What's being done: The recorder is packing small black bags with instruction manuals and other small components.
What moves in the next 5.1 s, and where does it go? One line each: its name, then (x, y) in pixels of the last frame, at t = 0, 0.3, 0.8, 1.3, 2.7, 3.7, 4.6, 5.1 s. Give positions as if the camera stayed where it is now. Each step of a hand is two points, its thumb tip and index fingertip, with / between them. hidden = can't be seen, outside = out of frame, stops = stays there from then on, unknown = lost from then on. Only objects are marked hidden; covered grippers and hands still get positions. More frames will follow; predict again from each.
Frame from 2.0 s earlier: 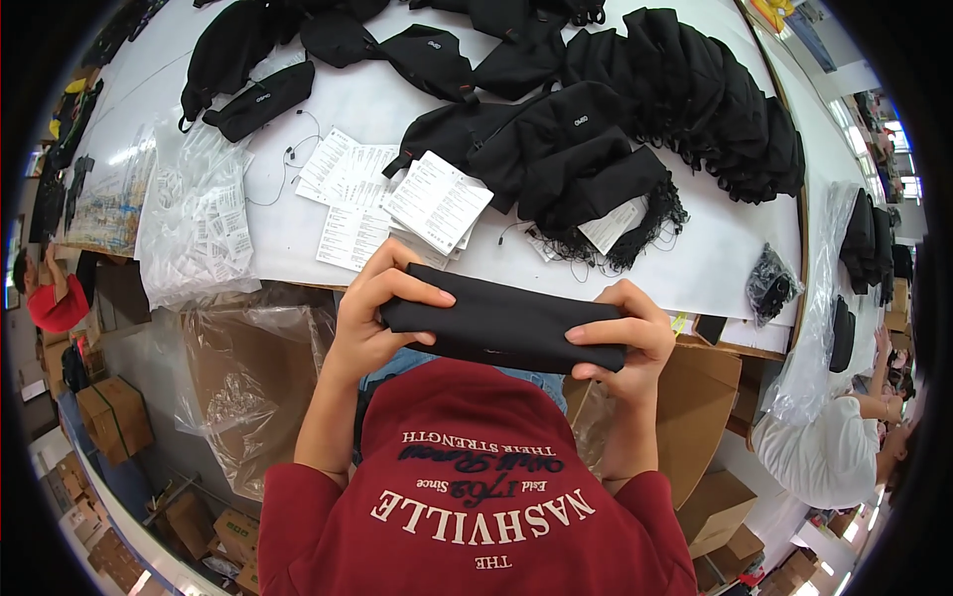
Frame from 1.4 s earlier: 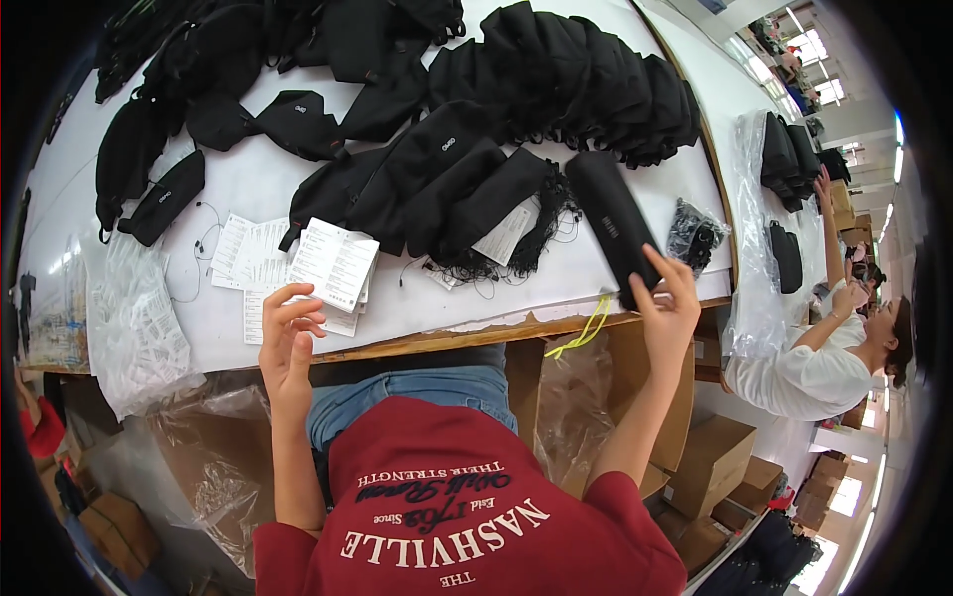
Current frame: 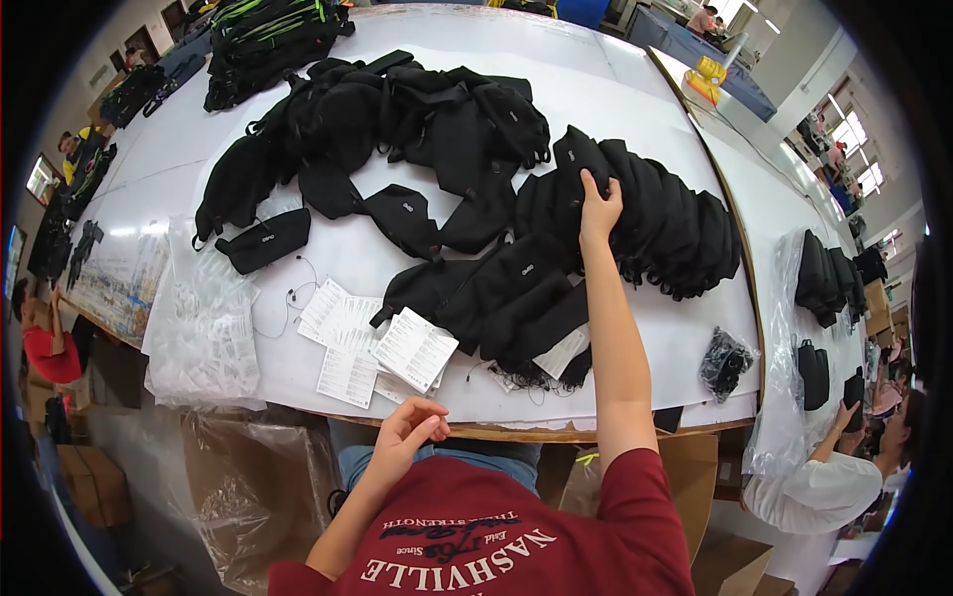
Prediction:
black zip pouch: (584, 167) (582, 170) (566, 198) (566, 198) hidden hidden hidden hidden
black and white printed tag: (415, 349) (415, 349) (415, 349) (399, 343) (396, 391) (458, 419) (474, 447) (469, 454)
thin black tag string: hidden hidden hidden hidden (657, 396) (568, 410) (496, 433) (491, 425)
left hand: (434, 419)/(443, 412) (430, 423)/(437, 418) (383, 352)/(359, 321) (381, 349)/(363, 328) (417, 409)/(401, 377) (470, 429)/(467, 414) (469, 449)/(478, 438) (483, 414)/(481, 415)
right hand: (585, 171)/(590, 179) (587, 196)/(599, 185) (586, 288)/(594, 284) (481, 380)/(483, 373) (684, 398)/(692, 396) (570, 411)/(572, 409) (497, 438)/(504, 426) (493, 449)/(495, 446)

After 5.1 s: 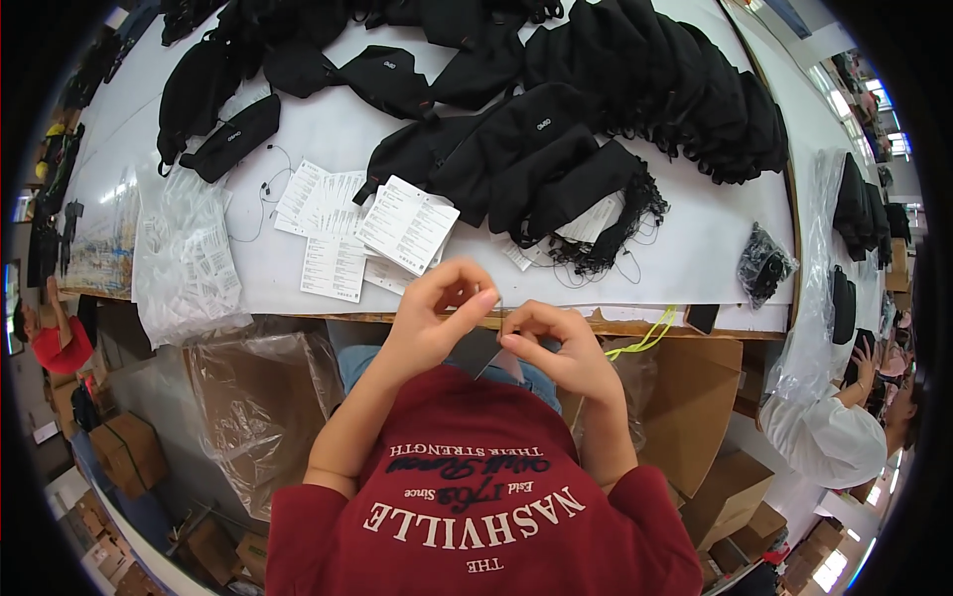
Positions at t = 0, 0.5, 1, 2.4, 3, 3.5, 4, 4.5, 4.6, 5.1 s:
black zip pouch: (579, 189) (582, 191) (560, 235) (535, 248) (530, 250) (530, 249) (531, 255) (533, 260) (538, 266) (541, 296)
black and white printed tag: (475, 350) (551, 310) (552, 311) (503, 314) (515, 328) (518, 330) (515, 349) (525, 337) (528, 349) (540, 411)
thin black tag string: (500, 313) (576, 316) (535, 299) (510, 302) (507, 302) (506, 310) (515, 319) (529, 346) (540, 368) hidden
left hand: (490, 299)/(487, 300) (545, 262)/(535, 250) (513, 289)/(527, 282) (462, 291)/(464, 292) (497, 307)/(496, 301) (491, 309)/(487, 302) (503, 322)/(503, 317) (513, 351)/(514, 347) (525, 369)/(526, 367) (509, 331)/(537, 316)
right hand: (504, 342)/(507, 338) (567, 317)/(571, 319) (529, 303)/(532, 293) (534, 309)/(549, 300) (516, 301)/(521, 310) (512, 308)/(524, 316) (519, 310)/(532, 325) (559, 303)/(553, 320) (571, 305)/(563, 321) (566, 301)/(570, 309)

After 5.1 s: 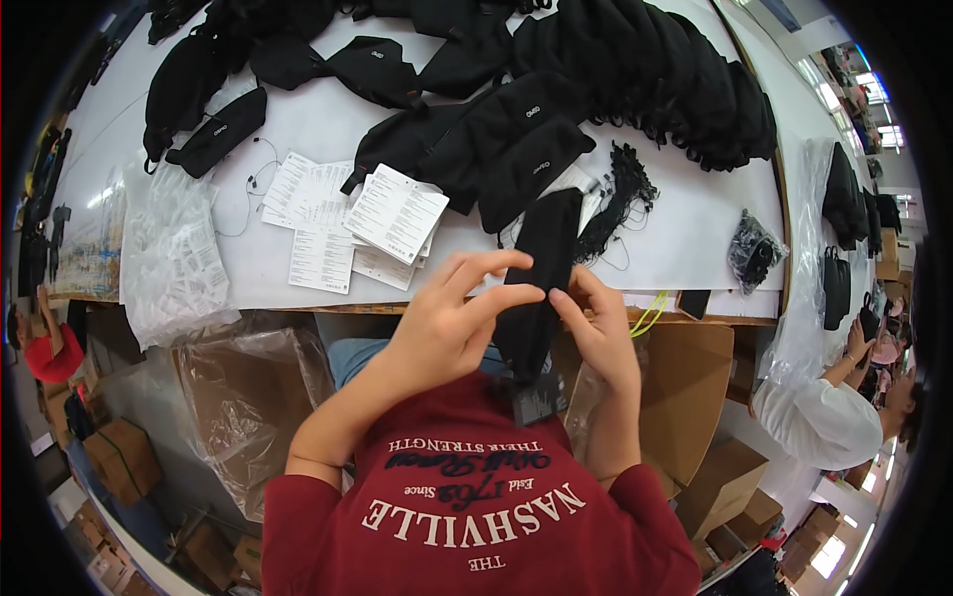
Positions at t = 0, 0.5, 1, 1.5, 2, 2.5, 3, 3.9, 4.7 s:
black zip pouch: (538, 280) (534, 323) (518, 329) (486, 306) (467, 311) (426, 334) (454, 367) (456, 339) (484, 331)
black and white printed tag: (538, 399) (551, 388) (567, 375) (584, 361) (544, 308) (635, 263) (588, 254) (593, 239) hidden
thin black tag string: hidden hidden hidden hidden hidden (549, 292) (575, 316) hidden hidden
left hand: (505, 317)/(533, 301) (494, 306)/(509, 292) (484, 333)/(512, 320) (455, 367)/(474, 356) (444, 355)/(457, 301) (417, 364)/(407, 351) (446, 399)/(436, 385) (450, 368)/(443, 346) (498, 361)/(501, 347)
right hand: (561, 286)/(565, 295) (544, 311)/(560, 309) (531, 316)/(546, 315) (517, 257)/(531, 254) (521, 351)/(501, 291) (631, 270)/(622, 261) (592, 245)/(576, 269) (611, 228)/(592, 239) (514, 355)/(531, 354)

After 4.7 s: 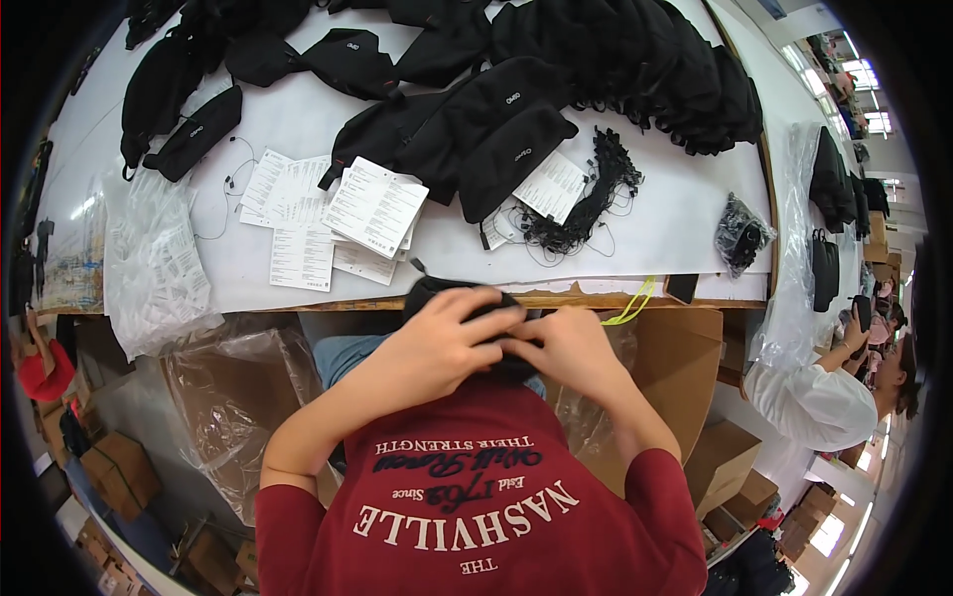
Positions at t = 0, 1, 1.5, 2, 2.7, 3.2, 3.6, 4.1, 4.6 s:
black zip pouch: (469, 323) (487, 324) (438, 269) (382, 257) (464, 292) (397, 237) (459, 253) (455, 288) (506, 10)
left hand: (484, 353)/(487, 339) (473, 268)/(476, 257) (409, 351)/(418, 263) (399, 277)/(384, 239) (478, 309)/(474, 271) (397, 223)/(415, 208) (383, 253)/(412, 223) (377, 290)/(383, 260) (360, 289)/(374, 279)
right hand: (501, 346)/(517, 345) (519, 348)/(518, 327) (497, 351)/(489, 321) (508, 278)/(486, 286) (527, 240)/(540, 229) (466, 355)/(459, 329) (506, 308)/(501, 241) (545, 308)/(537, 265) (550, 42)/(527, 44)

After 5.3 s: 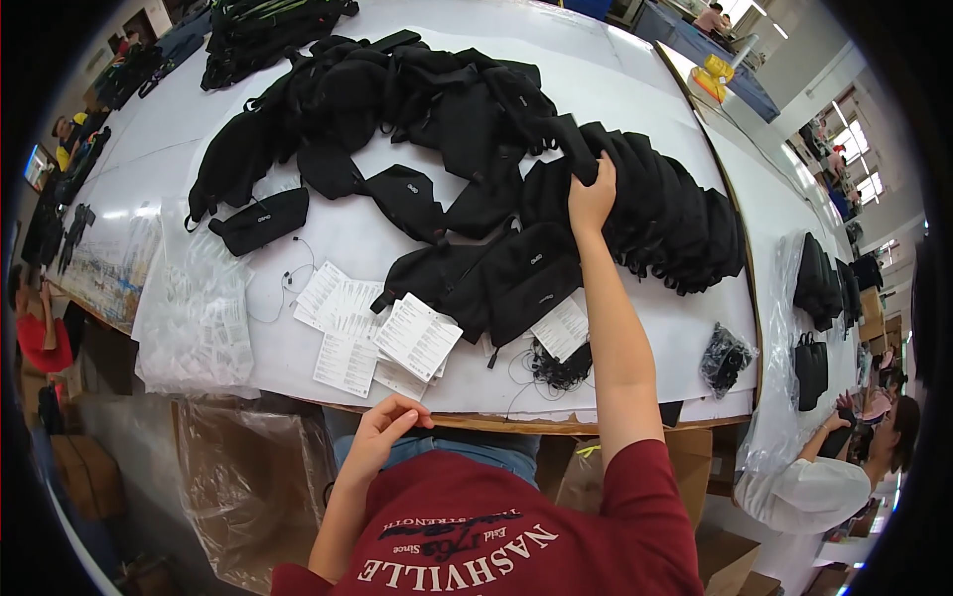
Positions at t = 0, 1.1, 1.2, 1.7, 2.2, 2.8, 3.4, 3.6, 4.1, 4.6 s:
black zip pouch: (575, 152) (588, 173) (580, 174) hidden hidden hidden hidden hidden hidden hidden
black and white printed tag: (417, 335) (417, 335) (417, 335) (417, 335) (421, 338) (423, 339) (464, 381) (487, 396) (489, 411) (498, 430)
thin black tag string: hidden hidden hidden hidden hidden (603, 382) (617, 378) (603, 394) (519, 397) (520, 412)
left hand: (411, 413)/(422, 412) (434, 426)/(444, 427) (432, 422)/(439, 421) (386, 341)/(357, 304) (406, 351)/(377, 309) (397, 338)/(378, 317) (449, 385)/(434, 351) (497, 414)/(484, 374) (495, 413)/(497, 397) (495, 428)/(503, 419)
right hand: (576, 166)/(596, 156) (568, 195)/(571, 174) (548, 195)/(542, 172) (598, 387)/(604, 386) (596, 387)/(602, 382) (616, 388)/(623, 383) (631, 379)/(633, 380) (604, 391)/(605, 392) (521, 409)/(527, 403) (519, 418)/(525, 413)

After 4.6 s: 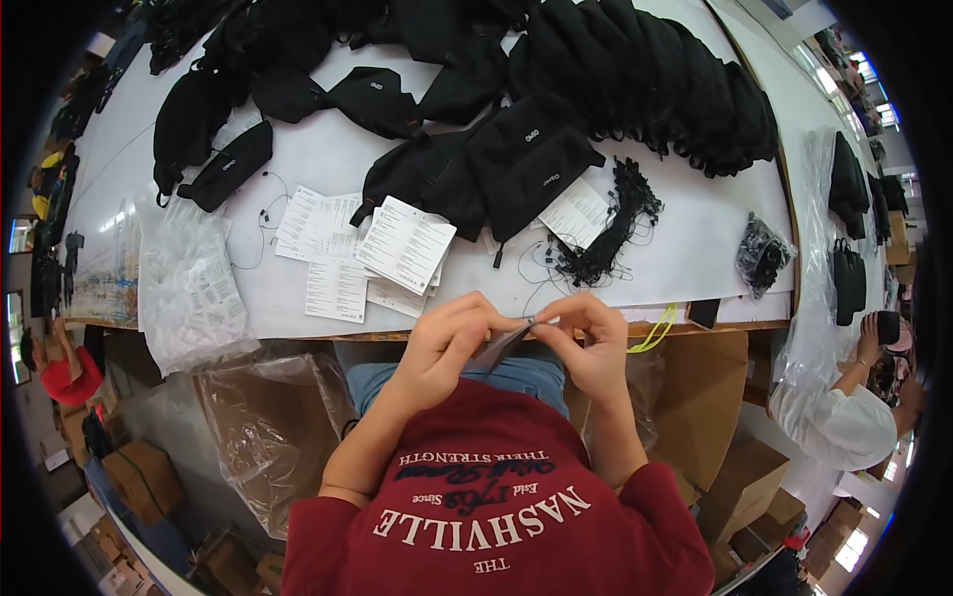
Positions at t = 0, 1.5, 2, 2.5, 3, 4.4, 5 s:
black zip pouch: (543, 182) (558, 203) (553, 189) (555, 196) (512, 222) (504, 237) (504, 237)
black zip pouch: (520, 137) (602, 175) (583, 170) stops
black and white printed tag: (503, 346) (550, 314) (620, 288) (605, 280) hidden hidden hidden
thin black tag string: (532, 319) (570, 331) (630, 302) (622, 303) hidden (521, 312) (520, 312)
left hand: (502, 342)/(512, 330) (548, 162)/(590, 154) (592, 244)/(611, 237) (589, 261)/(597, 241) (479, 297)/(479, 293) (509, 320)/(508, 319) unknown
right hand: (531, 326)/(539, 320) (573, 324)/(571, 328) (635, 297)/(629, 299) (625, 283)/(622, 284) (501, 311)/(503, 303) (530, 304)/(545, 295) (529, 303)/(546, 292)

